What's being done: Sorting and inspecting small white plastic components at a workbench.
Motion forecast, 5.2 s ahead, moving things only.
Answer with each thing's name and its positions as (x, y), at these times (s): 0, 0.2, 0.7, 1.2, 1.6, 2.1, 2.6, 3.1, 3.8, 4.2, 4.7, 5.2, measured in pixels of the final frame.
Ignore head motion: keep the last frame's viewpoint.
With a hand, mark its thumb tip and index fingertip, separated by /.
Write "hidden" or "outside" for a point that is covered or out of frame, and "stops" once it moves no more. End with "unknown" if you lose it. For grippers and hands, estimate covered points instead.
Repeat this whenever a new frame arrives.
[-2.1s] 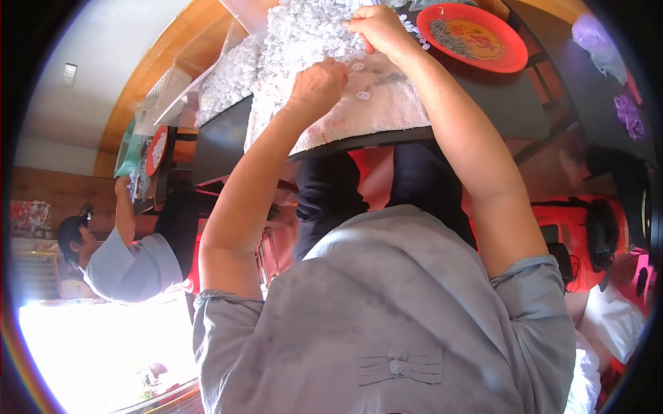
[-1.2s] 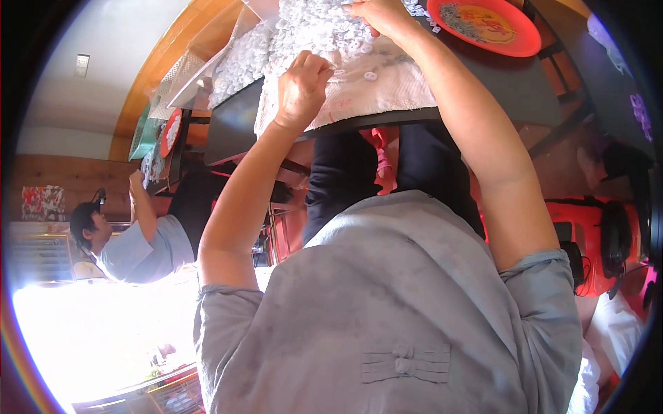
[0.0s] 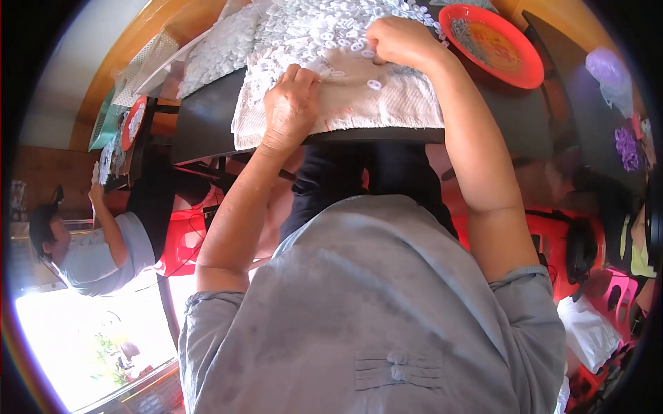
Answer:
small white oval plastic piece: hidden hidden hidden hidden hidden hidden hidden hidden (324, 42) (322, 29) (328, 35) (332, 23)
left hand: (315, 84)/(315, 81) (315, 83)/(313, 81) (313, 80)/(310, 78) (315, 74)/(311, 73) (313, 74)/(310, 73) (314, 77)/(310, 75) (308, 83)/(305, 82) (313, 87)/(311, 85) (321, 47)/(322, 48) (316, 32)/(323, 35) (322, 35)/(325, 40) (326, 22)/(329, 26)
right hand: (386, 54)/(384, 53) (378, 46)/(380, 44) (375, 49)/(376, 45) (392, 50)/(395, 47) (405, 55)/(403, 54) (385, 77)/(384, 74) (400, 69)/(397, 68) (395, 77)/(398, 76) (333, 23)/(334, 29) (329, 25)/(330, 32) (335, 30)/(336, 33) (345, 21)/(345, 19)

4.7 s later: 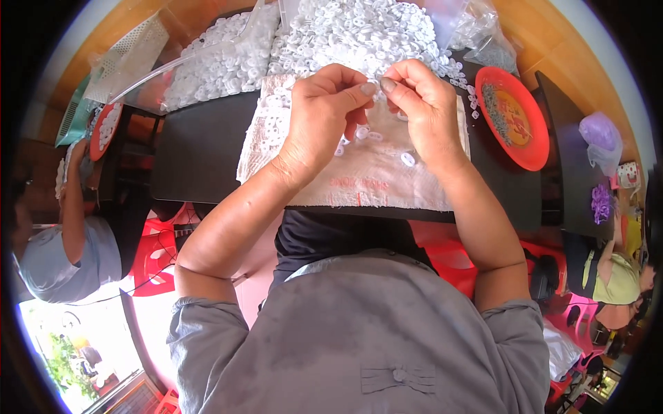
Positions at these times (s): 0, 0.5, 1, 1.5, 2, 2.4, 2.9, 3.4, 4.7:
small white oval plastic piece: (376, 87) (389, 76) (390, 70) (393, 82) (394, 79) (389, 82) stops
left hand: (372, 87)/(371, 92) (384, 74)/(383, 78) (388, 71)/(388, 76) (389, 83)/(390, 88) (390, 81)/(389, 86) (386, 82)/(385, 89) (385, 89)/(382, 94) (384, 85)/(380, 89) (384, 84)/(381, 88)
right hand: (386, 84)/(385, 86) (405, 79)/(405, 77) (409, 76)/(410, 71) (414, 75)/(408, 76) (408, 74)/(401, 73) (403, 77)/(398, 79) (392, 86)/(389, 88) (398, 80)/(394, 82) (393, 85)/(394, 91)

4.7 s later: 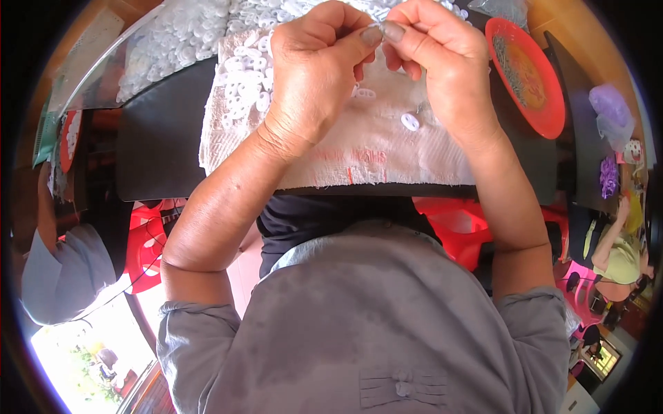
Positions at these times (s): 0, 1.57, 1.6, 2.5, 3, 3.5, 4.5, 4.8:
small white oval plastic piece: (378, 28) (338, 7) (339, 5) (347, 7) (371, 22) (374, 23) (383, 28) (382, 25)
small white oval plastic piece: hidden hidden hidden (365, 100) (398, 28) (397, 25) (391, 23) (389, 22)
left hand: (374, 28)/(370, 33) (325, 2)/(326, 10) (327, 3)/(329, 11) (340, 7)/(340, 13) (367, 21)/(367, 30) (371, 24)/(371, 31) (383, 31)/(375, 35) (383, 33)/(375, 37)
right hand: (387, 29)/(389, 36) (363, 77)/(355, 76) (364, 77)/(355, 76) (382, 94)/(376, 89) (406, 29)/(396, 32) (411, 25)/(401, 26) (401, 19)/(393, 29) (398, 20)/(390, 30)

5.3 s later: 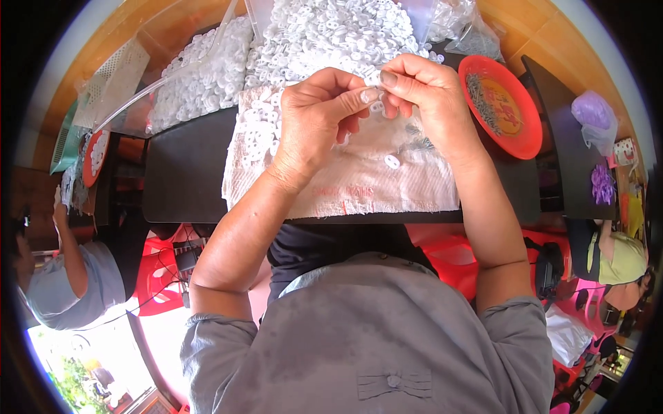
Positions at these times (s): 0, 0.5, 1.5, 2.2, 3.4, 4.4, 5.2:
small white oval plastic piece: (374, 81) (340, 69) (354, 78) (358, 81) (373, 98) (380, 93) (378, 89)
left hand: (368, 88)/(364, 92) (337, 68)/(337, 77) (353, 79)/(352, 86) (358, 80)/(357, 81) (371, 101)/(372, 107) (375, 95)/(373, 101) (368, 91)/(368, 100)
right hand: (385, 74)/(380, 87) (372, 128)/(377, 124) (377, 133)/(380, 133) (376, 115)/(377, 114) (393, 94)/(397, 115) (388, 89)/(387, 106) (393, 77)/(387, 100)

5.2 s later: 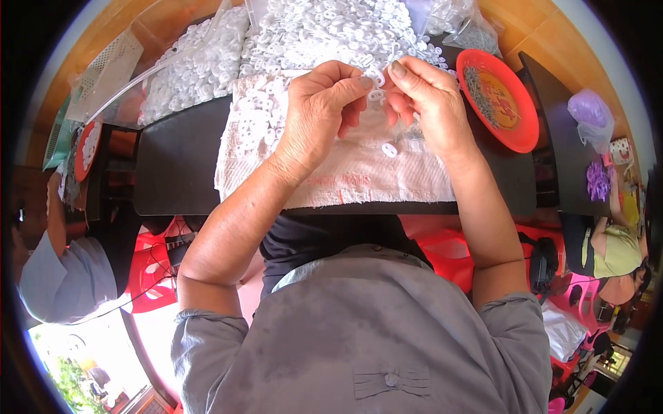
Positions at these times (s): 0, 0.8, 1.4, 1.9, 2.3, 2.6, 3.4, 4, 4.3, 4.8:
small white oval plastic piece: (376, 78) (374, 82) (373, 85) (374, 79) (377, 81) (384, 83) (380, 81) (374, 79) (378, 79) (341, 60)
left hand: (366, 79)/(366, 89) (375, 91)/(372, 95) (374, 89)/(372, 94) (374, 89)/(372, 96) (377, 91)/(373, 95) (389, 97)/(377, 96) (376, 88)/(373, 91) (371, 82)/(369, 89) (370, 79)/(367, 88) (340, 60)/(342, 71)
right hand: (392, 66)/(385, 89) (385, 77)/(380, 87) (395, 68)/(390, 79) (387, 75)/(382, 85) (389, 76)/(386, 90) (395, 76)/(390, 89) (387, 78)/(385, 87) (380, 75)/(377, 89) (399, 64)/(387, 80) (371, 110)/(378, 108)

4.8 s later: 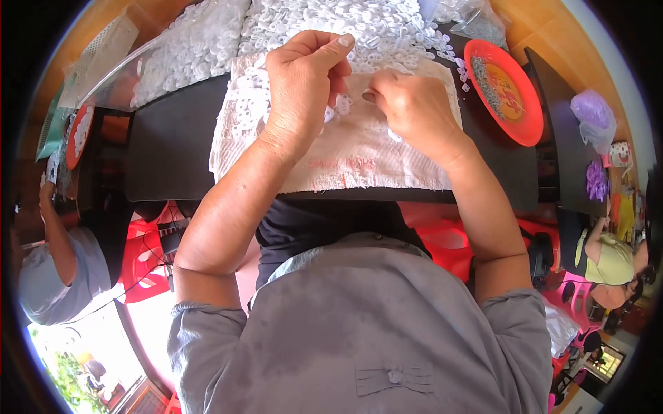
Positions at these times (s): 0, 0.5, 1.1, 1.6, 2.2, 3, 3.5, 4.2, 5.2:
small white oval plastic piece: (349, 39) (353, 41) (358, 44) (393, 70) (391, 84) hidden hidden hidden hidden
tiny metal spring clip: hidden hidden hidden hidden hidden (403, 76) (378, 79) (379, 79) (385, 60)
left hand: (348, 39)/(349, 50) (345, 32)/(346, 49) (358, 44)/(354, 51) (388, 84)/(392, 62) (393, 99)/(387, 79) outside (369, 67)/(365, 66) (374, 71)/(373, 83) (331, 84)/(328, 78)
right hand: (377, 93)/(383, 91) (376, 97)/(372, 95) (370, 102)/(364, 96) (402, 59)/(401, 78) (401, 76)/(397, 92) (417, 68)/(415, 71) (389, 84)/(390, 79) (394, 78)/(395, 71) (393, 64)/(390, 60)

